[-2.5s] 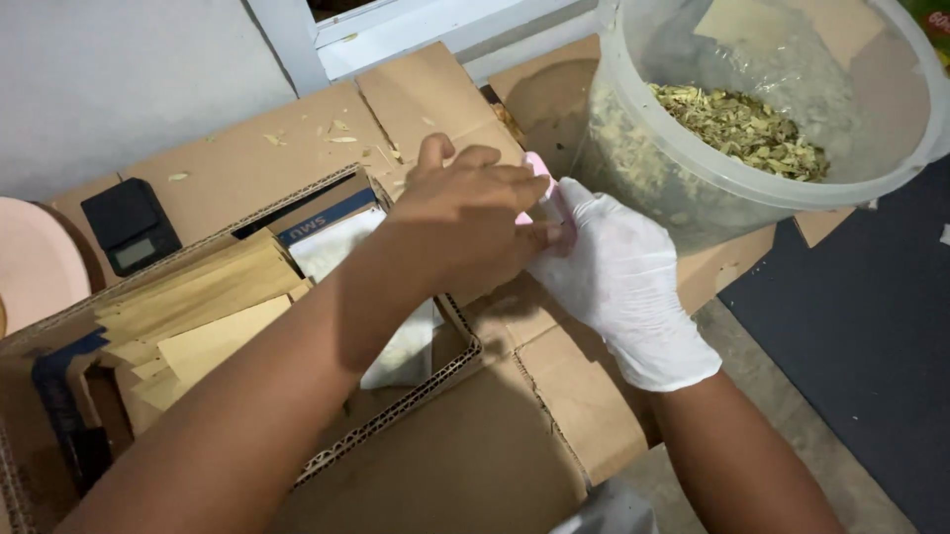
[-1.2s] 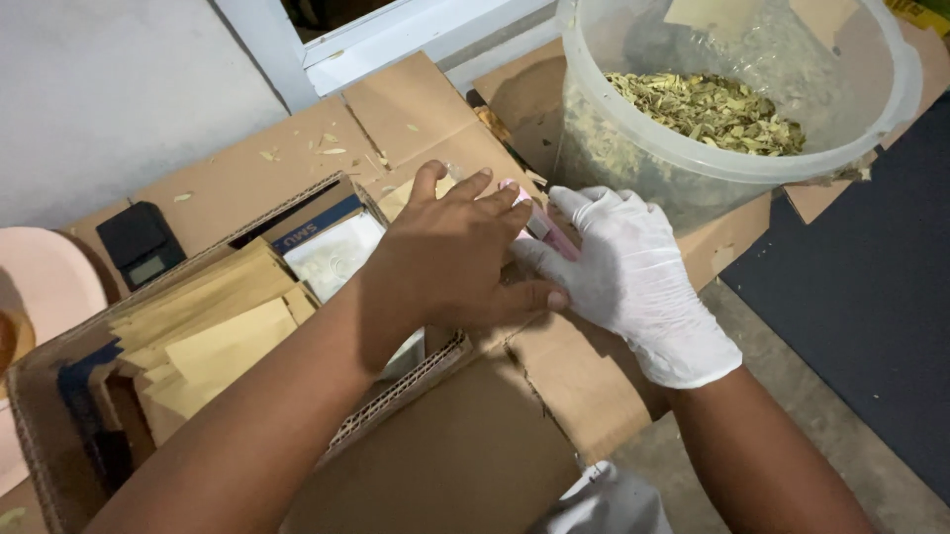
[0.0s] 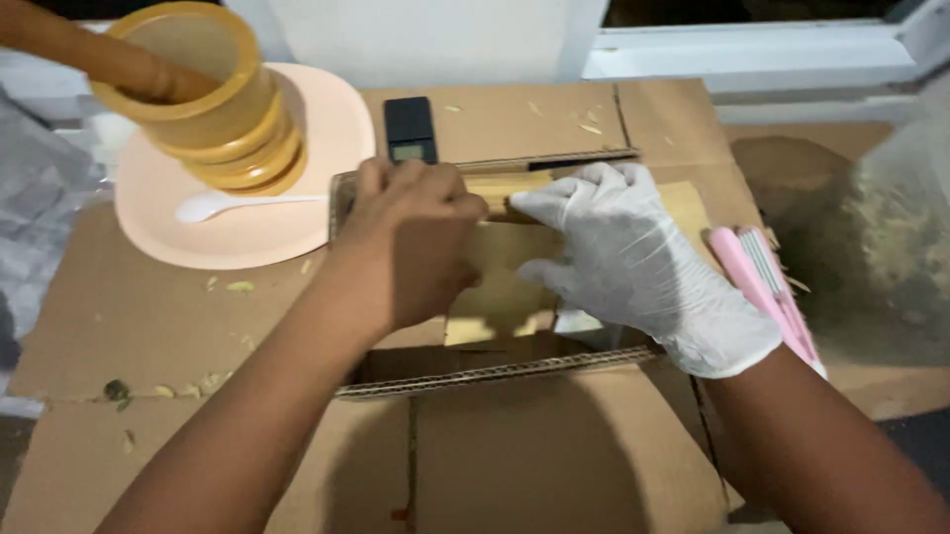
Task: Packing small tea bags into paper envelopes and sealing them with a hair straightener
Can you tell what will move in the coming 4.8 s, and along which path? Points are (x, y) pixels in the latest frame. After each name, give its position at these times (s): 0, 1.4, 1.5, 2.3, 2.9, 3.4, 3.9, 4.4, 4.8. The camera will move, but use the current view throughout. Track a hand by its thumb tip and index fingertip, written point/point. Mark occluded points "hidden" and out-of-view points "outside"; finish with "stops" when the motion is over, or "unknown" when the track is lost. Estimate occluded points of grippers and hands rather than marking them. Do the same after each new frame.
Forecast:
left hand: (475, 274)/(478, 237) (464, 259)/(458, 266) (453, 256)/(442, 268) (429, 290)/(446, 272) (441, 284)/(440, 265) (411, 278)/(409, 258) (419, 278)/(416, 252) (440, 289)/(423, 255) (461, 289)/(438, 245)
right hand: (525, 274)/(522, 197) (533, 278)/(520, 197) (545, 277)/(533, 233) (505, 272)/(490, 247) (517, 272)/(502, 234) (519, 272)/(506, 233) (510, 263)/(497, 228) (521, 262)/(518, 217) (543, 266)/(549, 234)

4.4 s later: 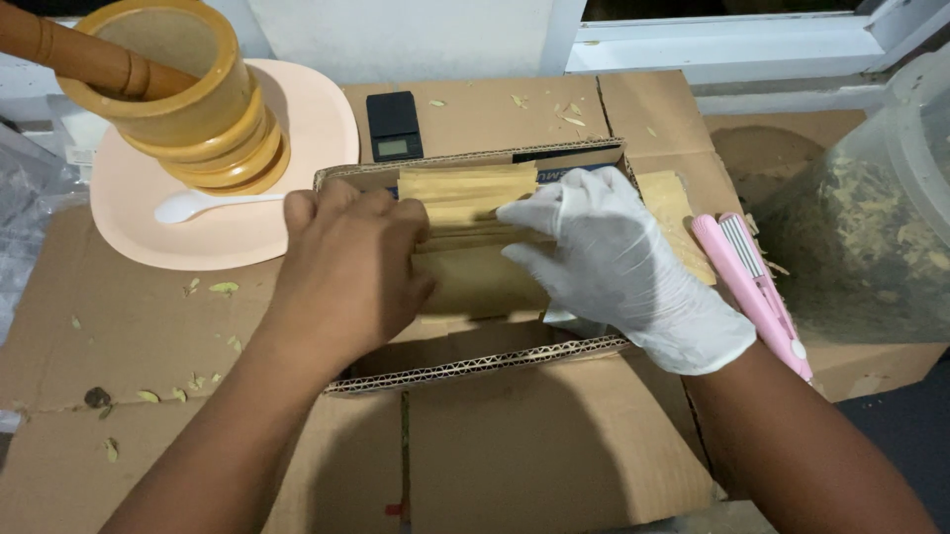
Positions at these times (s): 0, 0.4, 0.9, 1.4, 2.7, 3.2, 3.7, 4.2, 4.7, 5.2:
brown paper envelope: (475, 279) (475, 274) (476, 277) (495, 289) stops
small white tea bag: hidden hidden hidden hidden (594, 283) (591, 282) (587, 275) (603, 257) (599, 250) (607, 247)
left hand: (426, 283)/(408, 249) (447, 281)/(422, 238) (455, 290)/(442, 243) (536, 356)/(486, 213) (596, 270)/(597, 195) (592, 248)/(595, 229) (577, 240)/(575, 233) (586, 236)/(577, 239) (575, 226)/(573, 234) (584, 221)/(587, 229)
right hand: (506, 253)/(501, 209) (528, 256)/(532, 224) (532, 263)/(531, 230) (522, 280)/(510, 237) (607, 254)/(617, 195) (632, 240)/(635, 198) (635, 251)/(634, 228) (630, 244)/(631, 220) (613, 240)/(618, 213) (615, 244)/(618, 218)

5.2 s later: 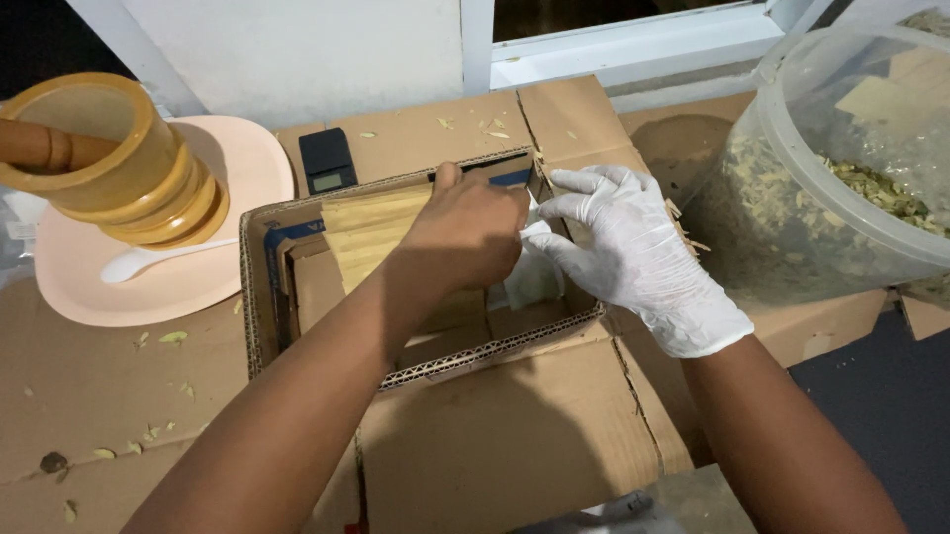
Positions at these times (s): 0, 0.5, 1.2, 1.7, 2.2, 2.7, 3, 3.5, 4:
small white tea bag: (533, 249) (509, 226) (333, 245) (281, 261) (317, 296) (364, 315) (372, 299) (374, 272) (383, 279)
left hand: (509, 227)/(514, 235) (496, 213)/(501, 201) (323, 240)/(314, 224) (280, 262)/(271, 254) (300, 291)/(290, 285) (338, 297)/(341, 288) (345, 275)/(342, 271) (346, 246)/(336, 244) (360, 274)/(344, 263)
right hand: (539, 245)/(538, 221) (534, 229)/(528, 179) (363, 227)/(358, 221) (320, 234)/(311, 231) (350, 272)/(342, 261) (400, 293)/(394, 277) (398, 271)/(394, 265) (392, 241)/(388, 236) (411, 253)/(403, 247)

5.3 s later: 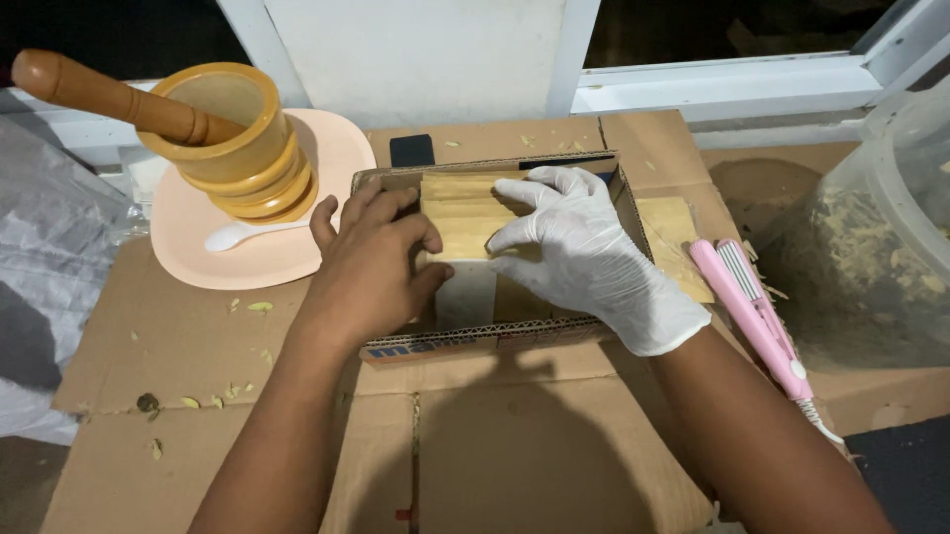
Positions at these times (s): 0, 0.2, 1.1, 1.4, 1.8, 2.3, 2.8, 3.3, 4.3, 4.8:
pink hair straightener: (750, 313) (750, 313) (750, 313) (750, 313) (750, 313) (750, 313) (745, 301) (755, 298) (519, 239) (523, 242)
small white tea bag: (466, 294) (473, 287) (473, 287) (473, 287) (473, 287) (473, 287) (473, 287) (473, 287) (463, 283) (464, 271)
left hand: (443, 274)/(435, 256) (464, 261)/(461, 238) (471, 268)/(468, 233) (463, 257)/(462, 227) (491, 274)/(494, 237) (632, 297)/(661, 271) (721, 335)/(731, 277) (710, 323)/(753, 270) (436, 271)/(440, 251) (435, 244)/(432, 251)
right hand: (497, 270)/(490, 255) (504, 270)/(497, 245) (539, 286)/(533, 242) (545, 283)/(540, 236) (576, 261)/(578, 199) (719, 262)/(724, 223) (742, 308)/(749, 258) (790, 326)/(798, 317) (522, 258)/(495, 212) (530, 272)/(490, 234)

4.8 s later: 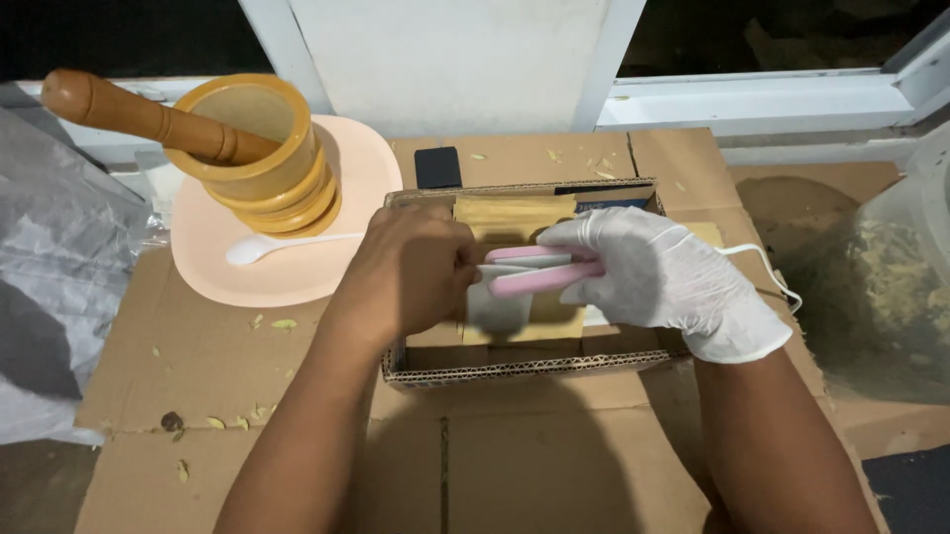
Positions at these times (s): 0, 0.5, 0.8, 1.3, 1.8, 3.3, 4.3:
pink hair straightener: (557, 268) (561, 256) (556, 262) (551, 256) (551, 246) (544, 250) (533, 245)
small white tea bag: (500, 301) (506, 284) (504, 293) (508, 284) (508, 274) (506, 285) (510, 282)
left hand: (471, 273)/(467, 279) (482, 289)/(468, 274) (493, 293)/(466, 296) (480, 284)/(474, 280) (486, 269)/(473, 263) (512, 265)/(483, 253) (512, 255)/(492, 254)
right hand: (569, 305)/(527, 263) (578, 288)/(534, 259) (567, 289)/(530, 262) (552, 271)/(525, 242) (538, 280)/(521, 232) (529, 274)/(509, 238) (545, 238)/(528, 232)

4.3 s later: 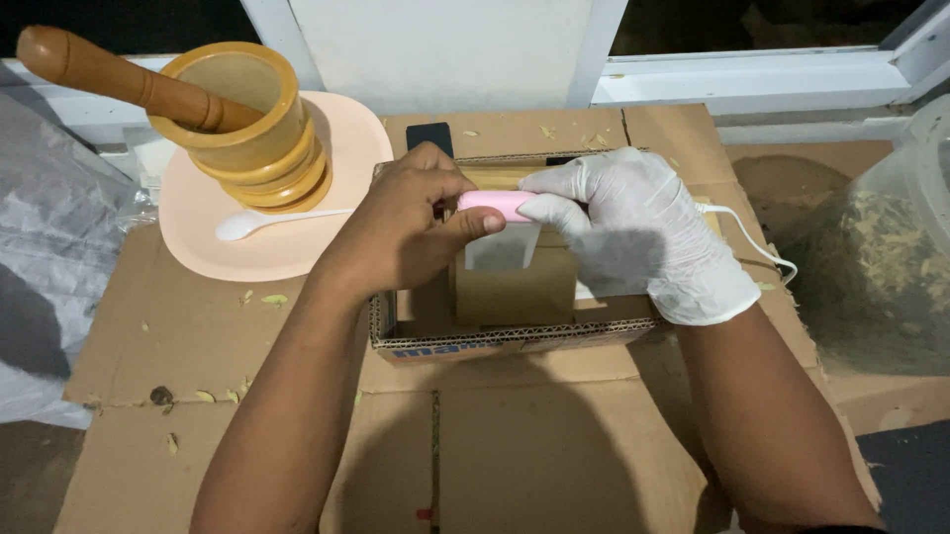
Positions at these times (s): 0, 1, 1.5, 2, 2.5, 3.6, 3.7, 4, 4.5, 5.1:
left hand: (501, 216)/(482, 218) (496, 225)/(510, 185) (500, 227)/(513, 174) (517, 201)/(513, 187) (514, 204)/(491, 210) (512, 219)/(487, 233) (512, 218)/(487, 233) (515, 219)/(491, 225) (517, 219)/(497, 222) (515, 225)/(495, 232)
right hand: (535, 200)/(518, 194) (528, 196)/(513, 200) (533, 191)/(518, 202) (532, 196)/(514, 195) (530, 199)/(509, 199) (520, 206)/(498, 199) (521, 210)/(499, 207) (524, 205)/(506, 202) (522, 211)/(506, 203) (519, 211)/(501, 208)

